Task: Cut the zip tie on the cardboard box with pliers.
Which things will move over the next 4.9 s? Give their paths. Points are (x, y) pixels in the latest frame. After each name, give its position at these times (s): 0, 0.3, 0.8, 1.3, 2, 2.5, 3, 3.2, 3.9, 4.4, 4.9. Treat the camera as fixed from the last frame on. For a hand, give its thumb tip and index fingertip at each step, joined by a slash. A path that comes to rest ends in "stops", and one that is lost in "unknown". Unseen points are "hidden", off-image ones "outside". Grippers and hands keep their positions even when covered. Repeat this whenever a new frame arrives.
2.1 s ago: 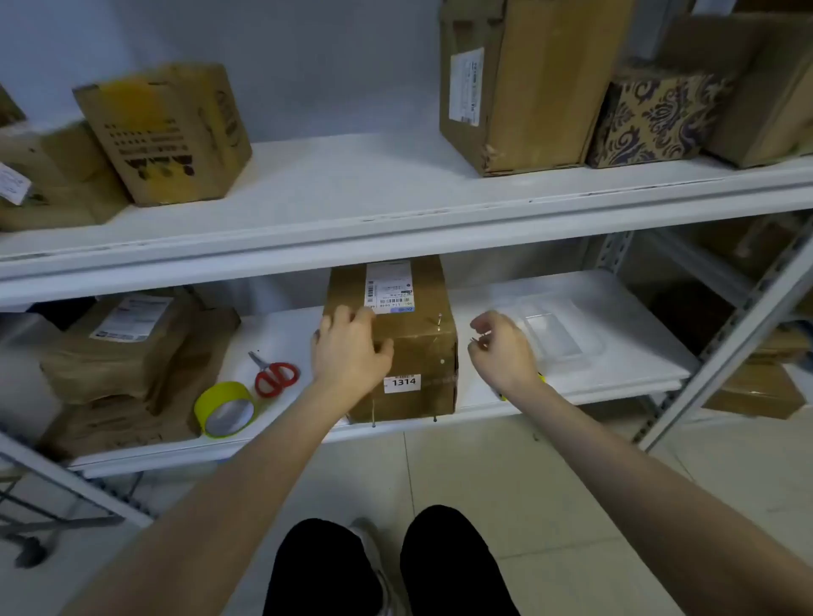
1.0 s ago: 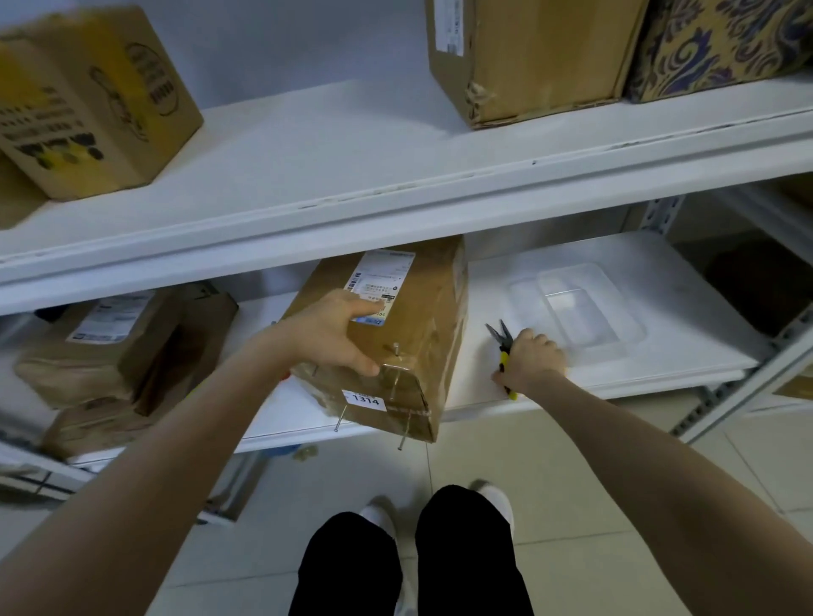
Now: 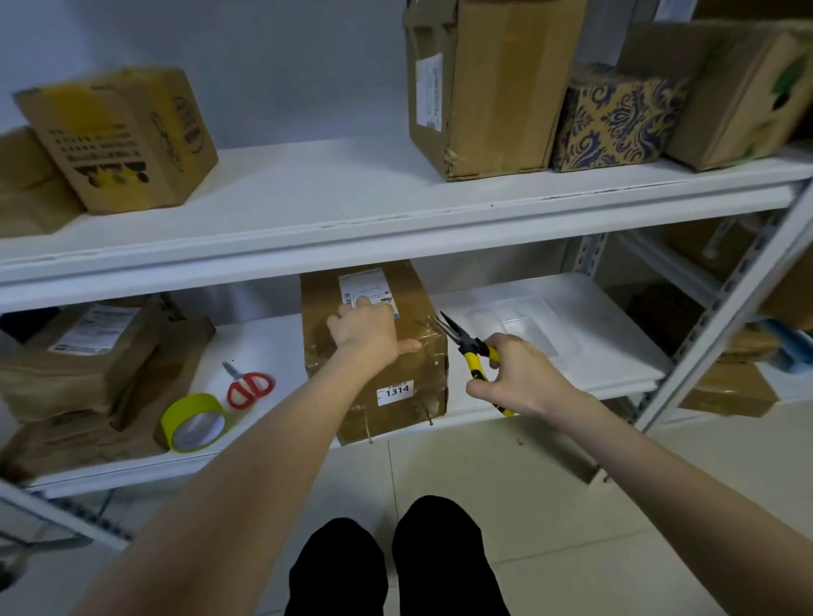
brown cardboard box labeled 1314: (376, 349) (375, 349) (375, 350) (374, 350) (388, 344) (389, 345) (370, 343) (369, 347) (358, 345) (357, 348) (351, 350)
yellow and black pliers: (475, 354) (471, 351) (453, 347) (460, 317) (541, 324) (539, 344) (522, 344) (499, 357) (387, 390) (355, 396) (382, 386)
metal nail: (428, 325) (428, 325) (423, 323) (436, 294) hidden hidden hidden hidden (494, 360) (494, 360) hidden
left hand: (423, 342)/(383, 316) (422, 343)/(386, 313) (415, 350)/(390, 305) (414, 342)/(389, 306) (434, 324)/(399, 303) (437, 323)/(401, 303) (428, 307)/(391, 315) (360, 297)/(362, 290) (329, 340)/(333, 323) (346, 372)/(333, 324) (373, 366)/(349, 324)
right hand: (471, 383)/(487, 364) (471, 381)/(487, 353) (456, 375)/(477, 362) (463, 347)/(488, 338) (527, 345)/(542, 360) (522, 367)/(543, 368) (500, 369)/(524, 375) (470, 378)/(489, 384) (404, 412)/(426, 379) (395, 409)/(418, 399) (422, 405)/(440, 395)

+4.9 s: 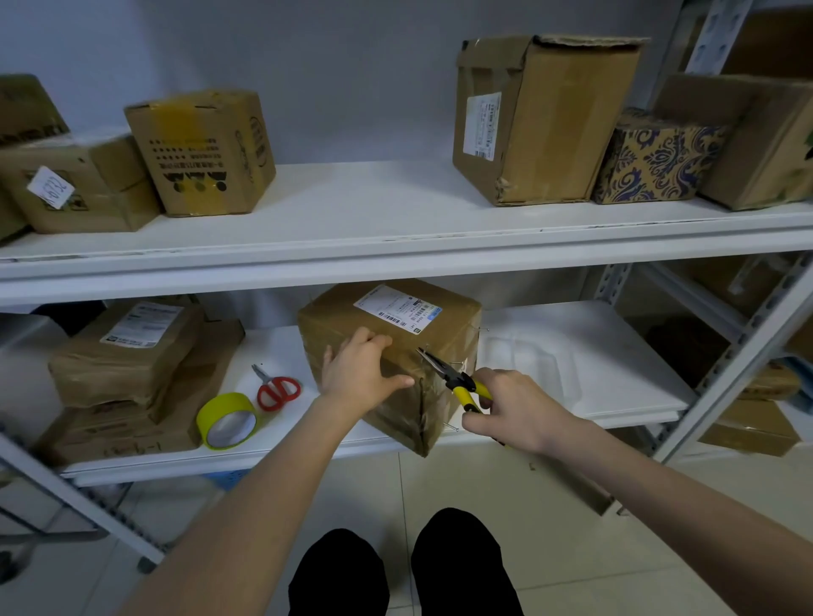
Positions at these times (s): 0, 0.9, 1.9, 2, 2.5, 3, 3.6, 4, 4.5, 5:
brown cardboard box labeled 1314: (391, 358) (399, 355) (401, 354) (400, 354) (399, 353) (400, 353) (398, 353) (397, 352) (408, 355) (411, 357)
yellow and black pliers: (461, 385) (489, 387) (567, 386) (562, 384) (512, 410) (482, 392) (470, 391) (492, 390) (557, 377) (554, 376)
metal nail: (420, 357) (456, 349) (552, 368) hidden hidden hidden hidden hidden hidden hidden
metal nail: hidden hidden hidden hidden (475, 351) (475, 348) (474, 348) (485, 349) (545, 348) hidden
left hand: (413, 375)/(389, 334) (440, 368)/(407, 334) (471, 368)/(434, 328) (468, 368)/(435, 329) (464, 371)/(433, 332) (463, 371)/(434, 333) (465, 371)/(434, 331) (463, 372)/(434, 332) (455, 380)/(434, 341) (423, 387)/(415, 341)
right hand: (464, 415)/(482, 406) (489, 422)/(499, 413) (556, 398)/(583, 399) (553, 396)/(578, 401) (511, 433)/(524, 431) (474, 400)/(480, 410) (461, 393)/(462, 413) (484, 400)/(493, 413) (549, 384)/(564, 402) (551, 386)/(560, 398)

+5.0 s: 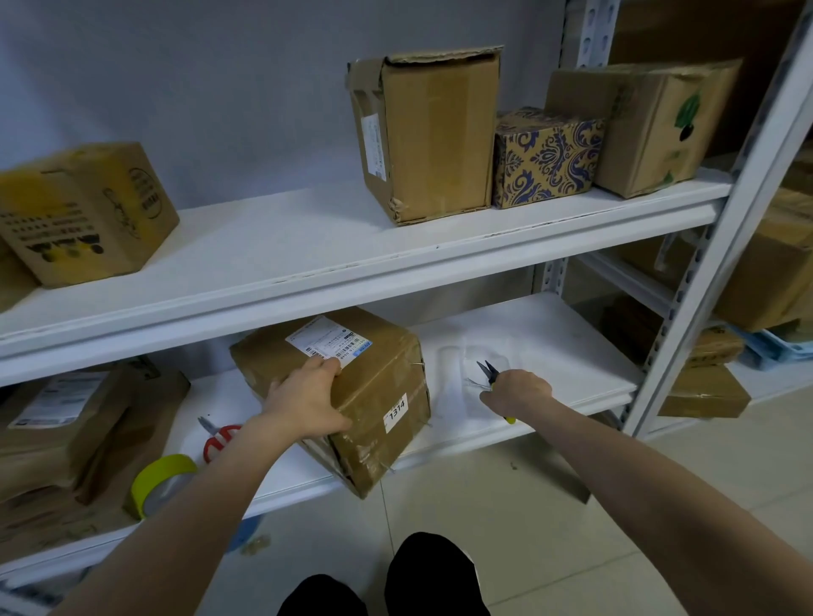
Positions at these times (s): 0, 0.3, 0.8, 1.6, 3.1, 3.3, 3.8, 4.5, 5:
yellow and black pliers: (495, 382) (475, 391) (435, 407) (423, 400) (491, 387) (483, 384) (465, 413) (442, 454) (434, 439)
metal nail: hidden hidden (423, 359) (419, 362) (477, 361) (471, 376) hidden hidden hidden
left hand: (355, 421)/(344, 373) (370, 392)/(346, 365) (376, 383)/(352, 361) (367, 402)/(352, 356) (370, 400)/(347, 372) (371, 383)/(346, 375) (347, 440)/(345, 363) (387, 427)/(362, 360) (372, 432)/(363, 363)
right hand: (494, 393)/(504, 404) (469, 406)/(490, 414) (423, 417)/(440, 431) (413, 406)/(423, 422) (482, 398)/(495, 413) (479, 393)/(492, 402) (452, 413)/(465, 431) (431, 428)/(429, 448) (427, 420)/(425, 434)

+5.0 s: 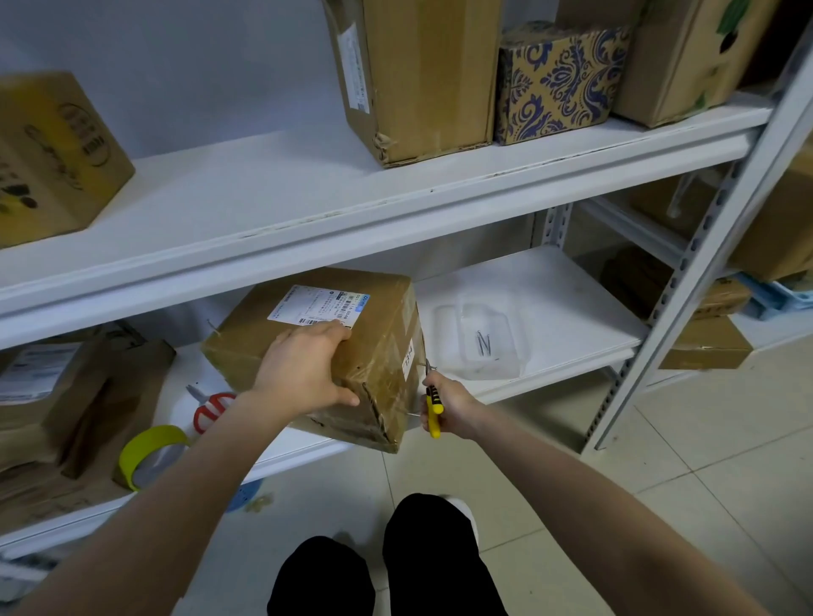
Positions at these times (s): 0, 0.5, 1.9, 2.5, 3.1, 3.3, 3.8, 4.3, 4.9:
brown cardboard box labeled 1314: (324, 356) (327, 358) (334, 352) (336, 346) (334, 345) (335, 346) (333, 347) (331, 349) (343, 347)
yellow and black pliers: (432, 401) (440, 405) (459, 432) (448, 419) (454, 421) (455, 419) (458, 419) (496, 353) (474, 361)
metal nail: (414, 414) (414, 414) (414, 414) (441, 378) (442, 379) (444, 379) (442, 379) (489, 320) hidden
left hand: (366, 398)/(353, 326) (365, 399)/(351, 328) (411, 369)/(413, 310) (406, 353)/(420, 318) (408, 354)/(421, 318) (408, 354)/(421, 318) (407, 354)/(419, 319) (410, 353)/(423, 317) (423, 327)/(411, 276)
right hand: (424, 383)/(422, 397) (432, 383)/(436, 395) (441, 408)/(447, 426) (435, 408)/(448, 425) (439, 406)/(450, 425) (443, 402)/(450, 420) (445, 403)/(455, 419) (484, 360)/(502, 379) (453, 353)/(470, 370)

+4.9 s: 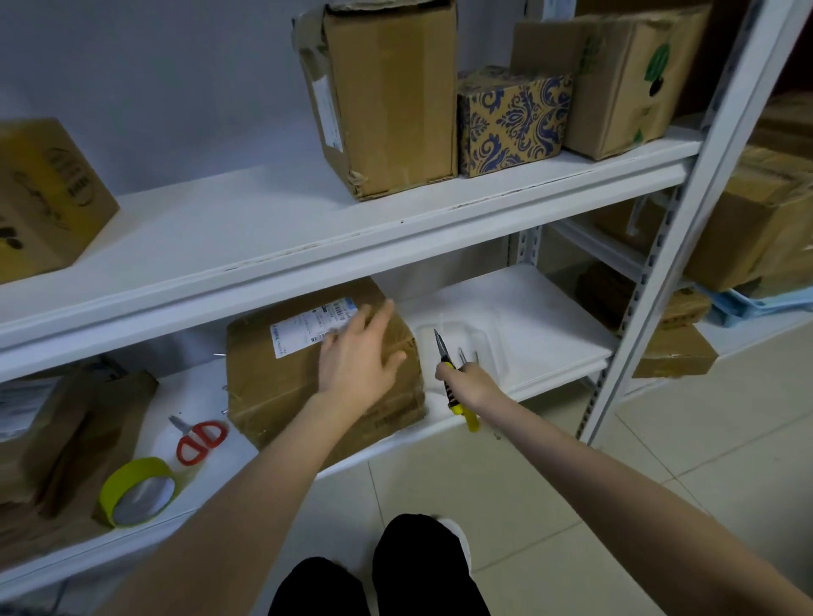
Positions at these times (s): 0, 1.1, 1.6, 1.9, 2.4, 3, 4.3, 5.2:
brown cardboard box labeled 1314: (324, 371) (291, 399) (309, 390) (299, 402) (301, 404) (303, 400) (302, 399) (323, 387)
yellow and black pliers: (452, 378) (374, 434) (402, 446) (394, 417) (422, 374) (401, 342) (409, 353) (475, 366)
left hand: (401, 348)/(388, 300) (326, 395)/(333, 390) (253, 380)/(239, 377) (263, 400)/(250, 415) (283, 414)/(307, 382) (319, 429)/(322, 348) (329, 426)/(325, 347) (387, 386)/(344, 337)
right hand: (432, 372)/(448, 387) (352, 420)/(362, 443) (379, 438)/(391, 455) (380, 396)/(384, 417) (413, 378)/(434, 398) (392, 353)/(417, 340) (393, 343)/(411, 363) (469, 373)/(484, 385)

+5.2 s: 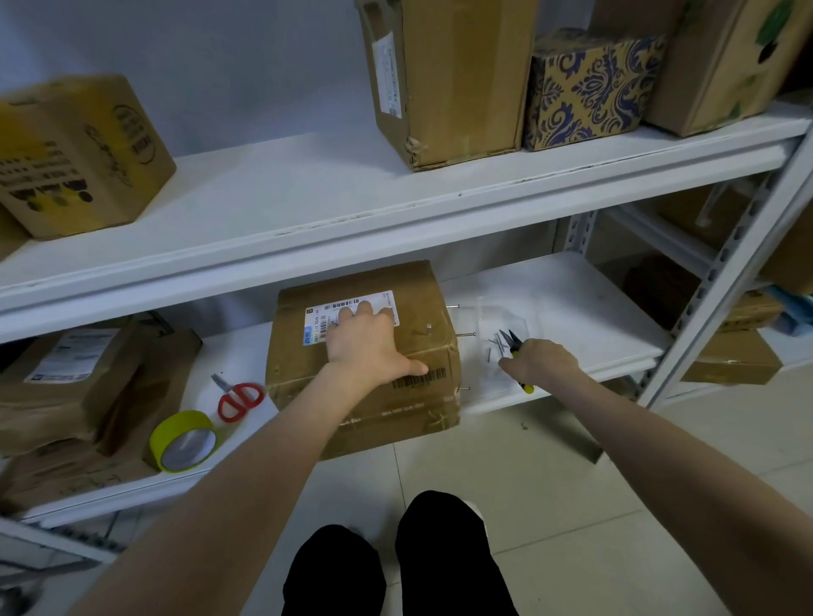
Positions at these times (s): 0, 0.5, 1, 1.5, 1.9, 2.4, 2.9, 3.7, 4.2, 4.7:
yellow and black pliers: (517, 353) (503, 344) (481, 364) (458, 358) (465, 364) (468, 369) (474, 367) (522, 335) (526, 343) (481, 386)
metal nail: (429, 329) (429, 329) (429, 329) (430, 329) (434, 329) (436, 330) (440, 330) (499, 292) hidden hidden
left hand: (427, 364)/(386, 312) (426, 351)/(390, 311) (408, 353)/(398, 326) (410, 353)/(398, 326) (406, 352)/(399, 325) (405, 352)/(399, 325) (408, 349)/(402, 322) (412, 351)/(401, 330) (464, 352)/(455, 306) (440, 372)/(439, 348)
right hand: (509, 360)/(525, 373) (493, 355)/(511, 359) (477, 383)/(495, 356) (453, 378)/(482, 375) (449, 367)/(479, 380) (447, 365)/(473, 379) (451, 362)/(469, 375) (502, 326)/(523, 344) (513, 347)/(532, 365) (473, 391)/(480, 403)

